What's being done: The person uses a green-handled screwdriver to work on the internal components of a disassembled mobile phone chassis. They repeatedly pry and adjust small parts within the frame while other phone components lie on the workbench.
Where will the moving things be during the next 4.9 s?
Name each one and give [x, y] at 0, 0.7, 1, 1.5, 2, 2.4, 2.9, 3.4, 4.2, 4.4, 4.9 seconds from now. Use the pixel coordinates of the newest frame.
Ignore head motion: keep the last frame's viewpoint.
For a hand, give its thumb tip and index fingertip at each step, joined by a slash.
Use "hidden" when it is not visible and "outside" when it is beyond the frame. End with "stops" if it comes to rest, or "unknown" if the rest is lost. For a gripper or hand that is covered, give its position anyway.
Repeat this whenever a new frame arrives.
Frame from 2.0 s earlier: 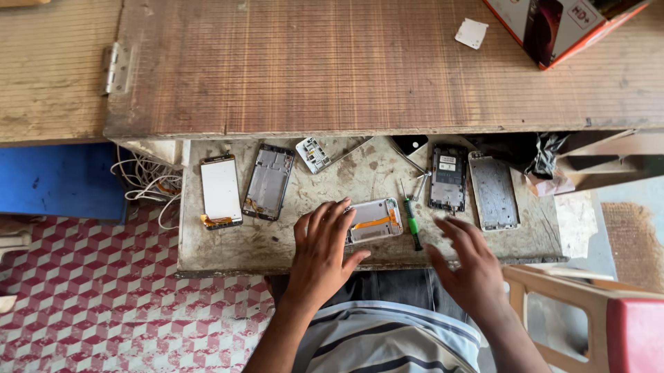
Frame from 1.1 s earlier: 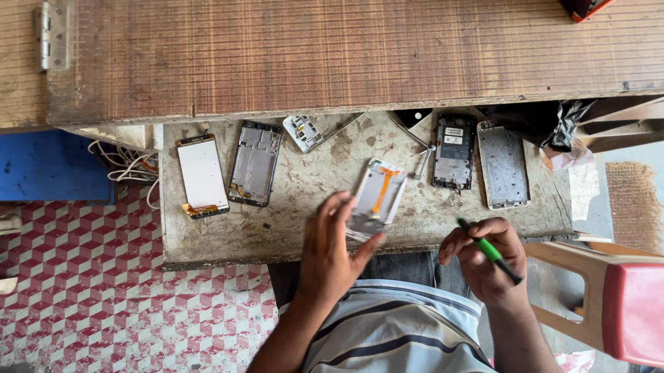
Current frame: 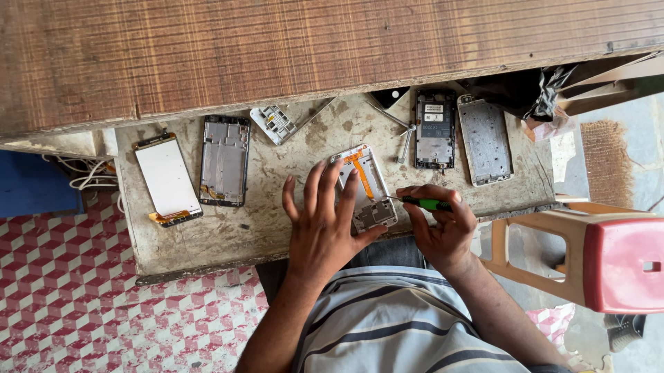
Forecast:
green-handled screwdriver: [426, 204] [428, 206] [430, 203] [430, 201] [425, 186] [456, 171] [452, 167] [448, 181] [442, 165] [443, 167] [435, 159]
left hand: [389, 229]/[351, 173] [388, 227]/[352, 168] [389, 229]/[352, 172] [389, 228]/[352, 173] [387, 224]/[350, 167] [379, 215]/[343, 160] [383, 199]/[342, 156] [373, 187]/[344, 162] [373, 193]/[347, 163] [374, 194]/[346, 167] [367, 190]/[329, 166]
right hand: [412, 205]/[448, 198] [415, 203]/[440, 203] [417, 201]/[442, 194] [416, 204]/[439, 193] [413, 192]/[438, 174] [436, 173]/[493, 142] [433, 167]/[492, 125] [434, 171]/[501, 137] [426, 155]/[471, 128] [427, 160]/[472, 132] [419, 158]/[456, 123]

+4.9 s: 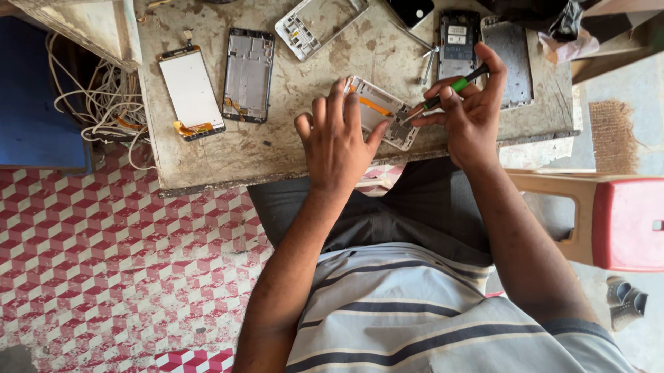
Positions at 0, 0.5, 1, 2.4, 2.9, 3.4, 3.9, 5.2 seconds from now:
green-handled screwdriver: [455, 87] [469, 104] [458, 130] [446, 105] [448, 100] [450, 98] [452, 108] [451, 99]
white phone chassis with orange flex cable: [380, 113] [380, 118] [386, 124] [387, 128] stops
left hand: [385, 124]/[349, 96] [389, 154]/[363, 91] [384, 160]/[369, 107] [382, 163]/[372, 113] [380, 158]/[371, 114] [381, 160]/[371, 117] stops
right hand: [441, 81]/[479, 44] [457, 106]/[504, 75] [435, 141]/[492, 108] [430, 112]/[461, 90] [436, 106]/[463, 82] [433, 105]/[463, 79] [438, 115]/[464, 94] [435, 106]/[467, 76]

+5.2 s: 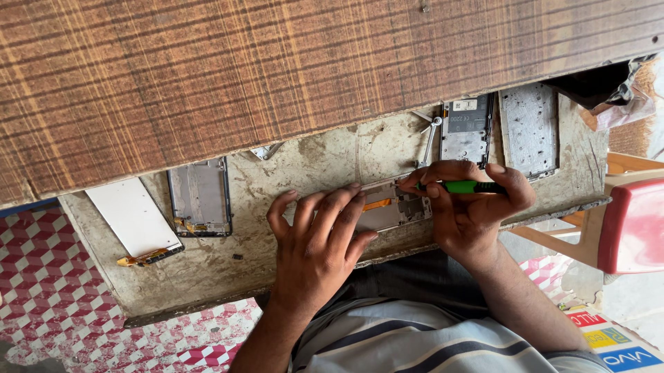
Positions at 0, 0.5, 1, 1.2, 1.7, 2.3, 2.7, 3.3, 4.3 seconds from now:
green-handled screwdriver: [456, 186] [458, 185] [483, 187] [479, 199] [458, 191] [457, 189] [448, 192] [456, 194] [453, 191]
right hand: [437, 182]/[479, 171] [436, 182]/[477, 171] [458, 183]/[521, 170] [452, 195]/[514, 187] [441, 189]/[491, 172] [436, 188]/[487, 172] [427, 190]/[475, 176] [433, 190]/[482, 182] [430, 191]/[481, 177]

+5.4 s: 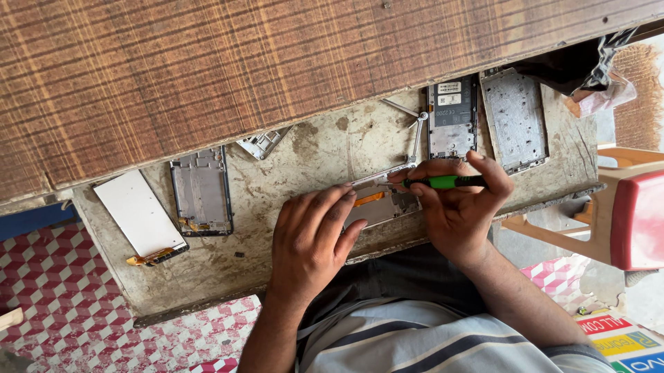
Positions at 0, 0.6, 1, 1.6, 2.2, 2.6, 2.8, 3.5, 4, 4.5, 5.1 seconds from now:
green-handled screwdriver: [440, 181] [463, 181] [467, 182] [489, 180] [492, 174] [459, 175] [452, 185] [447, 196] [437, 175] [432, 151] [424, 141]
left hand: [365, 224]/[350, 195] [365, 202]/[368, 189] [374, 192]/[374, 185] [317, 214]/[313, 216] [123, 301]/[102, 312] [357, 243]/[333, 216] [389, 233]/[370, 195] [386, 231]/[371, 195] [386, 230]/[374, 194] [388, 229]/[378, 189] [389, 228]/[379, 189]
right hand: [420, 186]/[462, 161] [439, 178]/[496, 158] [444, 180]/[506, 156] [466, 177]/[530, 162] [471, 170]/[535, 153] [437, 173]/[488, 157] [433, 183]/[481, 169] [432, 190]/[470, 194] [421, 171]/[483, 161] [414, 160]/[473, 121] [405, 158]/[453, 109]

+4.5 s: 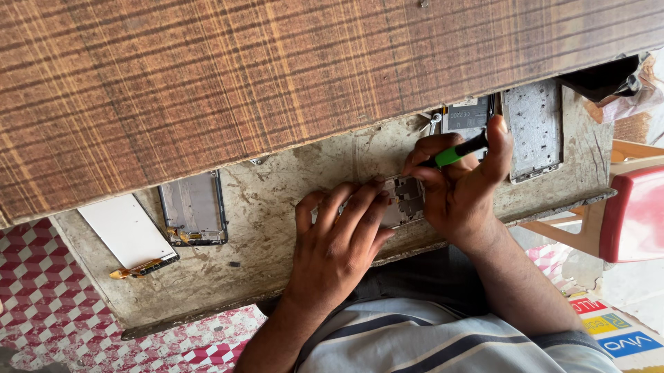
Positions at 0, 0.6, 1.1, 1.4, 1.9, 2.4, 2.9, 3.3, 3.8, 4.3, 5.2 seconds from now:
green-handled screwdriver: [445, 157] [436, 145] [435, 141] [434, 139] [467, 172] [491, 219] [448, 218] [432, 197] [420, 203] [427, 216] [453, 249]
white phone chassis with orange flex cable: [378, 205] [377, 204] [378, 204] [378, 204] [381, 204] [385, 202] [367, 206] [327, 187] [330, 188] [363, 208] [382, 205]
left hand: [392, 234]/[383, 194] [393, 233]/[384, 194] [391, 231]/[382, 196] [392, 231]/[382, 195] [390, 233]/[379, 192] [390, 235]/[378, 191] [369, 225]/[361, 188] [322, 208]/[319, 167] [319, 211]/[317, 169] [363, 221]/[353, 198] [385, 235]/[377, 200]
right hand: [422, 163]/[495, 130] [413, 160]/[472, 114] [417, 155]/[469, 107] [416, 151]/[466, 104] [449, 170]/[522, 172] [459, 210]/[532, 186] [418, 232]/[432, 206] [411, 218]/[419, 187] [404, 218]/[406, 199] [410, 226]/[412, 207] [419, 227]/[424, 211]

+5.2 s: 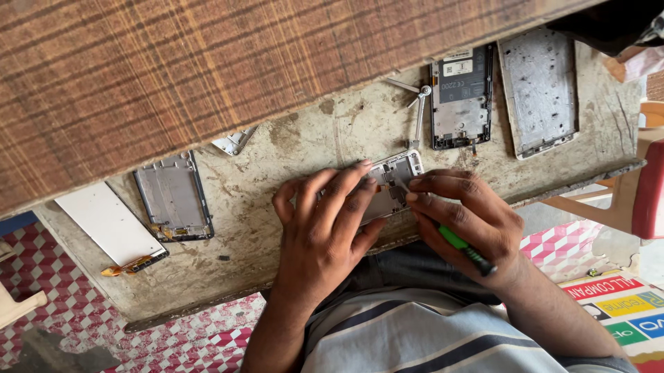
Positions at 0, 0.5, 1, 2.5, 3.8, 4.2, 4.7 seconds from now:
right hand: [414, 212]/[416, 195] [412, 202]/[412, 189] [410, 205]/[411, 192] [414, 206]/[410, 190] [409, 206]/[405, 191] stops

